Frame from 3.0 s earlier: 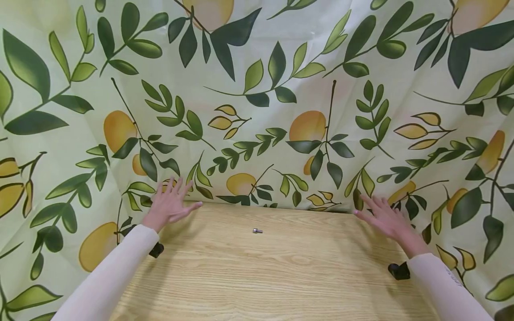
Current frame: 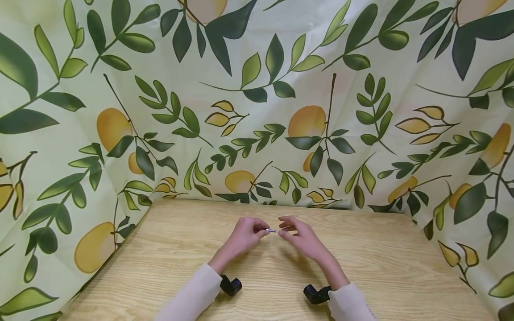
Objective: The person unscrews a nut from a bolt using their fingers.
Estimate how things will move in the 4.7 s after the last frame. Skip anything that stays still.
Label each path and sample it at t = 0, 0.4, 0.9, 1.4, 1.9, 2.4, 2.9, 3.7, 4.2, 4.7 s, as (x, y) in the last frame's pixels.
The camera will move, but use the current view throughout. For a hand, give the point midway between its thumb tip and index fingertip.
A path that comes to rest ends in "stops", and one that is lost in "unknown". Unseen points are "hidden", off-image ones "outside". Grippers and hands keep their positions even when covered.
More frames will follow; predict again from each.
silver metal bolt: (271, 231) (274, 233) (276, 240) stops
small silver nut: (268, 231) (276, 233) (278, 240) stops
left hand: (272, 233) (279, 236) (280, 244) (278, 244) stops
right hand: (281, 227) (277, 234) (279, 243) (278, 244) stops

